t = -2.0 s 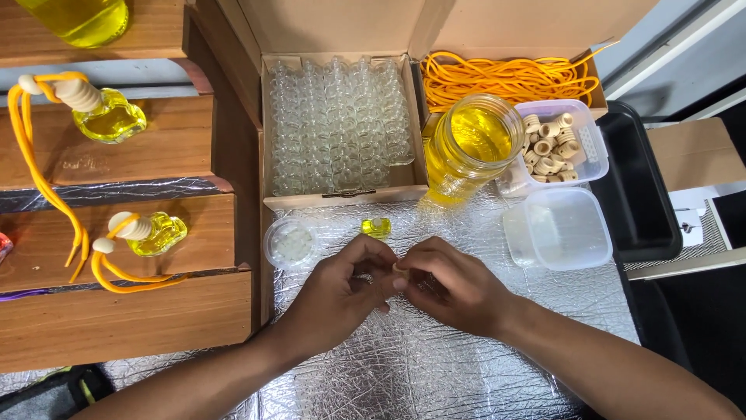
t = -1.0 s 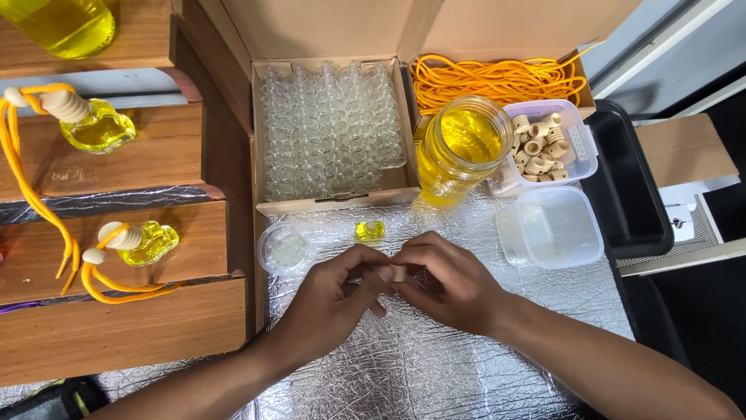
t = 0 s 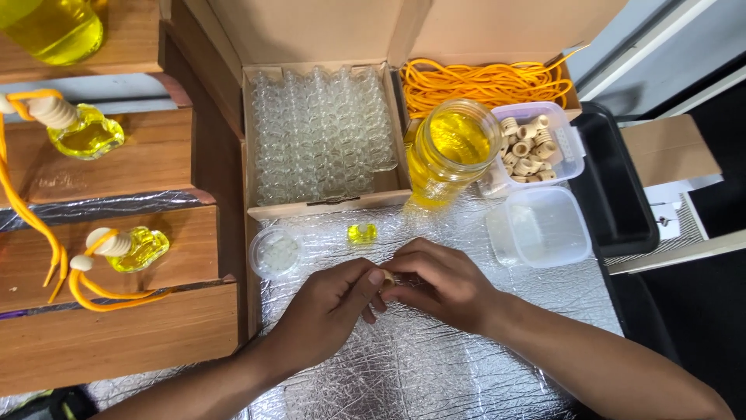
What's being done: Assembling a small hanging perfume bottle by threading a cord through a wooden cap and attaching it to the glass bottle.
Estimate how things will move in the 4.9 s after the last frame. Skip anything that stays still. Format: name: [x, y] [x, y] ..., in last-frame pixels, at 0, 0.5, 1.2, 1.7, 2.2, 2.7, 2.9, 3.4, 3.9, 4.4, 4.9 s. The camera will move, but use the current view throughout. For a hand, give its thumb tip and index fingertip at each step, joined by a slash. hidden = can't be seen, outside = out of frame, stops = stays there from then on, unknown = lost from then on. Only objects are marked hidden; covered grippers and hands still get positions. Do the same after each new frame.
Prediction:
small ribbed wooden cap: [387, 276] [383, 285] [388, 290] [390, 295] [391, 283] [389, 280] [385, 278] [378, 273] [389, 282] [395, 285] [393, 294]
orange cord: hidden hidden hidden hidden [538, 113] [433, 260] [448, 264] [433, 253] [435, 253] [428, 253] [425, 252]
left hand: [378, 276]/[389, 298] [392, 290]/[385, 293] [397, 304]/[386, 296] [398, 310]/[387, 302] [394, 297]/[396, 285] [391, 292]/[396, 281] [388, 291]/[392, 278] [372, 278]/[389, 261] [385, 290]/[396, 273] [396, 299]/[398, 276] [400, 311]/[399, 288]
right hand: [386, 299]/[386, 269] [431, 311]/[426, 304] [449, 81]/[447, 85] [427, 81]/[428, 79] [518, 161]/[510, 164] outside/[382, 410] [388, 355]/[387, 357] [414, 298]/[415, 310] [410, 296]/[418, 308] [407, 291]/[413, 305] [398, 290]/[393, 290]

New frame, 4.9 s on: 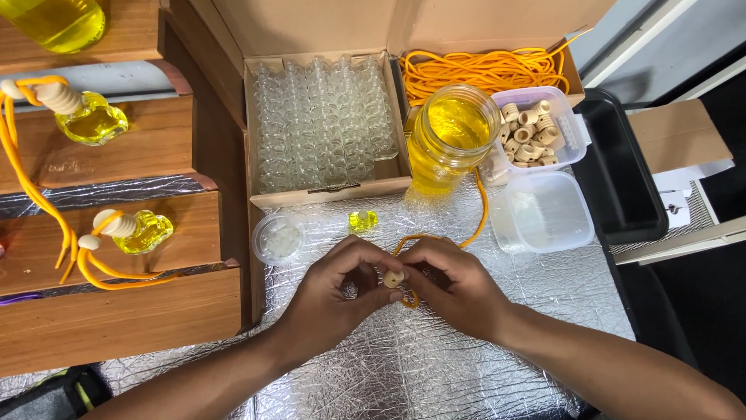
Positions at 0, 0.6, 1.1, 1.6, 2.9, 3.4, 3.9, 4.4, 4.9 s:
small ribbed wooden cap: [393, 279] [389, 279] [394, 290] [389, 261] [409, 258] [400, 269] [409, 256] [414, 249] [407, 272]
orange cord: [424, 237] [415, 238] [414, 241] [408, 233] [470, 228] [464, 233] [466, 226] [470, 219] [451, 220]
left hand: [400, 295]/[399, 273] [399, 294]/[390, 278] [402, 305]/[395, 287] [383, 272]/[384, 247] [363, 271]/[365, 270] [387, 277]/[390, 271] [383, 277]/[398, 257] [380, 297]/[403, 245] [402, 312]/[410, 258]
right hand: [398, 275]/[392, 274] [394, 276]/[388, 274] [394, 285]/[389, 288] [402, 266]/[393, 253] [410, 271]/[411, 249] [401, 286]/[400, 258] [409, 275]/[405, 247] [413, 265]/[411, 239] [409, 288]/[405, 263]

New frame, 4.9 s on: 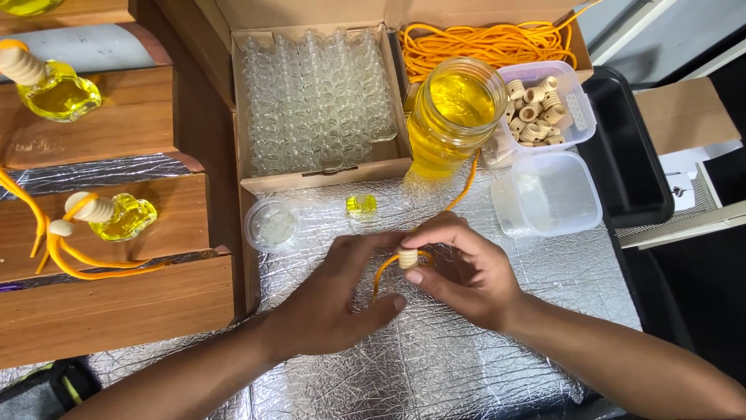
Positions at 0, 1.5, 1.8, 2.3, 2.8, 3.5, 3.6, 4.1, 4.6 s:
small ribbed wooden cap: [408, 258] [402, 247] [404, 244] [408, 236] [412, 231] [416, 227] [415, 228] [421, 227] [421, 223]
orange cord: [455, 202] [396, 368] [394, 368] [394, 359] [401, 347] [402, 334] [403, 333] [414, 312] [419, 291]
left hand: [403, 300]/[411, 243] [388, 267]/[392, 249] [385, 262]/[398, 240] [386, 254]/[405, 230] [384, 257]/[406, 224] [378, 271]/[404, 226] [378, 272]/[405, 226] [381, 285]/[412, 222] [383, 302]/[407, 225]
right hand: [410, 274]/[406, 248] [403, 265]/[399, 242] [404, 261]/[400, 239] [409, 253]/[405, 229] [414, 244]/[409, 219] [416, 238]/[413, 210] [416, 239]/[413, 212] [420, 237]/[418, 209] [421, 240]/[422, 208]

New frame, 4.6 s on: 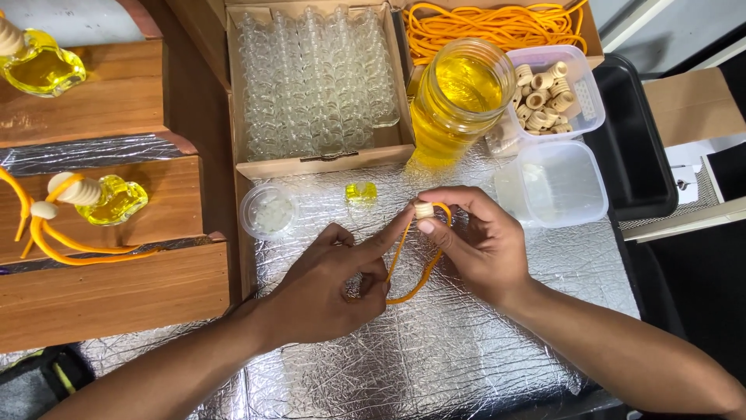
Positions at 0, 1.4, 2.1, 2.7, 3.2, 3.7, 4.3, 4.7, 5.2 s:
small ribbed wooden cap: [424, 211] [400, 275] [423, 206] [415, 213] [400, 242] [400, 237] [404, 231] [404, 228] [409, 223]
orange cord: [421, 281] [423, 314] [424, 241] [432, 252] [423, 272] [420, 270] [421, 263] [421, 258] [420, 251]
left hand: [384, 291]/[411, 212] [392, 267]/[397, 244] [401, 304]/[413, 324] [420, 353]/[351, 369] [387, 255]/[389, 232] [381, 253]/[395, 232] [379, 256]/[396, 230] [376, 258]/[397, 227] [368, 267]/[400, 227]
right hand: [424, 228]/[426, 196] [401, 287]/[404, 262] [431, 224]/[429, 196] [420, 227]/[420, 203] [407, 251]/[401, 229] [408, 244]/[401, 224] [413, 238]/[411, 217] [414, 234]/[414, 215] [418, 232]/[421, 215]

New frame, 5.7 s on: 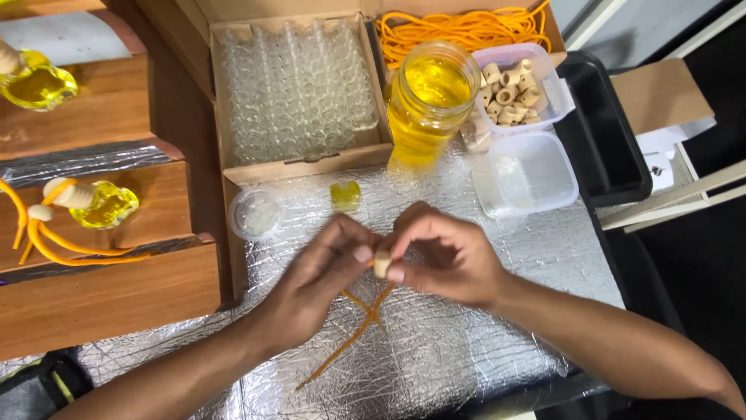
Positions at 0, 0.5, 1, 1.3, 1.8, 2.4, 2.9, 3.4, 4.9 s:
small ribbed wooden cap: [381, 265] [388, 265] [396, 213] [401, 192] [398, 197] [396, 199] [397, 202] [397, 198] [387, 223]
orange cord: [382, 293] [373, 286] [402, 236] [408, 217] [407, 219] [405, 221] [405, 221] [409, 220] [404, 246]
left hand: [368, 258]/[370, 262] [378, 260]/[380, 266] [385, 285]/[403, 281] [405, 329]/[405, 337] [407, 343]/[403, 351] [406, 345]/[402, 353] [408, 348]/[402, 355] [413, 330]/[394, 352] [365, 246]/[375, 220]
right hand: [390, 277]/[391, 259] [392, 272]/[393, 253] [402, 219]/[395, 198] [408, 203]/[403, 179] [405, 204]/[399, 183] [406, 207]/[398, 183] [405, 210]/[397, 185] [405, 208]/[397, 185] [393, 227]/[384, 209]

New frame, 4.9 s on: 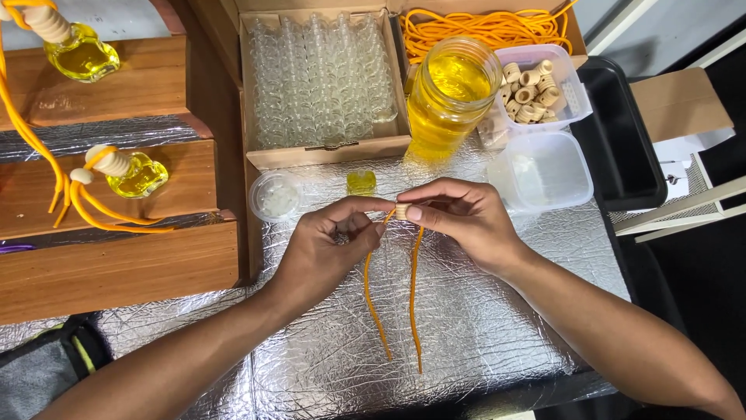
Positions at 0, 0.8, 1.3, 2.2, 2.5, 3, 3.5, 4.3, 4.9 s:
small ribbed wooden cap: [403, 211] [401, 242] [406, 224] [411, 193] [412, 192] [411, 197] [405, 214] stops
orange cord: [420, 234] [398, 259] [411, 242] [419, 213] [419, 213] [421, 216] [423, 233] [423, 235] [408, 234]
left hand: [382, 232]/[393, 207] [380, 225]/[410, 237] [390, 246]/[423, 263] [425, 355]/[422, 368] [424, 357]/[419, 372] [425, 359]/[418, 372] [386, 230]/[371, 203] [386, 237]/[392, 210] [360, 212]/[417, 222]
right hand: [409, 215]/[401, 198] [409, 251]/[394, 231] [417, 226]/[406, 209] [423, 200]/[415, 178] [422, 200]/[415, 178] [423, 203]/[415, 181] [411, 216]/[404, 200] [409, 217]/[402, 203] [419, 219]/[408, 203]

